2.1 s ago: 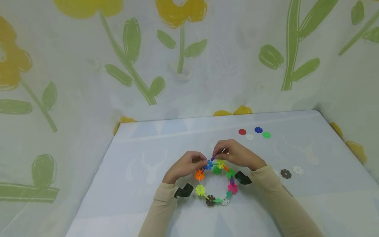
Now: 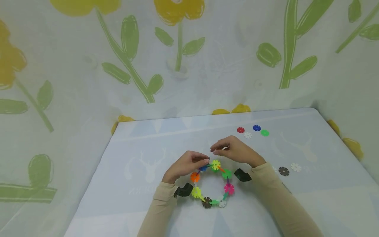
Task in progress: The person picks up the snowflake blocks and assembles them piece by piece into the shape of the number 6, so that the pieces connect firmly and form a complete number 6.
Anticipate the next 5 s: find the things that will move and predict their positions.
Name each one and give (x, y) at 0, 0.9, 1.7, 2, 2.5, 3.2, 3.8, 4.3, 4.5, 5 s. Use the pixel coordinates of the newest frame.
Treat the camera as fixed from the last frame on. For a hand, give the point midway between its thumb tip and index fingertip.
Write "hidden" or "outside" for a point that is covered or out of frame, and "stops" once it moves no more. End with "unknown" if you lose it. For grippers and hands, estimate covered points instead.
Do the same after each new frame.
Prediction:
white snowflake block: (248, 135) hidden (233, 139) (219, 146) (213, 150) (209, 154) (208, 155) (207, 156) stops
right hand: (212, 153) (248, 134) (233, 138) (220, 145) (212, 149) (208, 152) (207, 152) (205, 154) (206, 153) (231, 133)

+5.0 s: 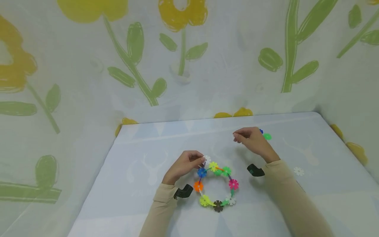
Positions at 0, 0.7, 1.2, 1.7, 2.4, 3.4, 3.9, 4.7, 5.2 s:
green snowflake block: (267, 136) (267, 137) (266, 136) (267, 137) (244, 135) (211, 152) (209, 153) stops
right hand: (234, 136) (268, 132) (267, 137) (267, 139) (243, 138) (211, 149) (208, 151) (208, 152) (207, 154)

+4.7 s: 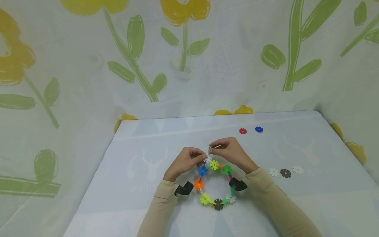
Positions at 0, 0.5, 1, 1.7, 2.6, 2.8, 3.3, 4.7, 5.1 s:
red snowflake block: (243, 131) (243, 131) (243, 131) hidden (243, 131) (243, 133) (232, 136) (211, 147) (210, 148)
right hand: (208, 149) (207, 152) (209, 152) (223, 137) (243, 132) (242, 134) (232, 134) (211, 147) (210, 149)

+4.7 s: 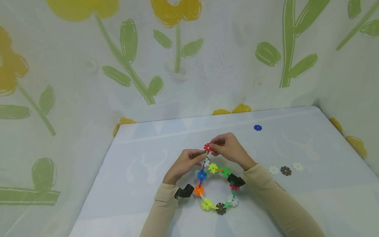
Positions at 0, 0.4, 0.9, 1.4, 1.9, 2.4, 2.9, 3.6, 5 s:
purple snowflake block: (203, 169) (203, 170) (204, 171) (199, 177) stops
white snowflake block: (205, 162) (205, 163) (205, 164) (200, 169) (198, 171) stops
green snowflake block: (207, 155) (206, 156) (206, 157) (201, 163) (198, 164) stops
red snowflake block: (208, 147) (207, 149) (206, 151) (202, 156) (199, 158) stops
white snowflake block: (298, 167) (298, 167) (298, 167) (298, 167) (298, 167) (298, 167) (298, 165) (234, 138) (203, 153)
left hand: (206, 155) (206, 156) (206, 157) (202, 157) (198, 160) stops
right hand: (208, 147) (207, 149) (207, 151) (204, 154) (233, 143) (288, 158) (296, 168) (235, 140) (203, 156)

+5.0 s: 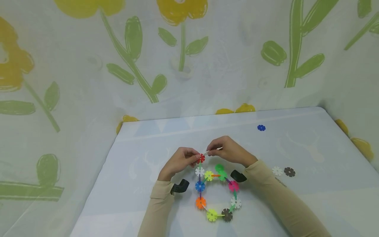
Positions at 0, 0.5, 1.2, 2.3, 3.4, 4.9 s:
dark blue snowflake block: (261, 128) (261, 128) (261, 128) hidden (262, 129) (238, 135)
right hand: (206, 155) (207, 156) (206, 157) (238, 127) (262, 129) (239, 133)

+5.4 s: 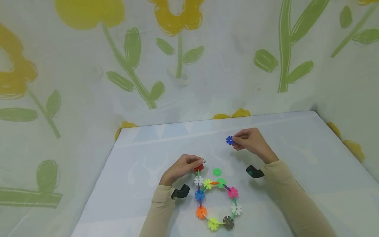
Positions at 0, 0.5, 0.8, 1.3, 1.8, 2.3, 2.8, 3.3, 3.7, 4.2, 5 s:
dark blue snowflake block: (230, 140) (221, 147) (217, 149) (212, 153) (208, 156) (208, 158) (208, 159) (206, 160) stops
right hand: (232, 140) (222, 146) (219, 148) (213, 153) (209, 157) (208, 158) (208, 159) (209, 156) (228, 145) (262, 154) (271, 174)

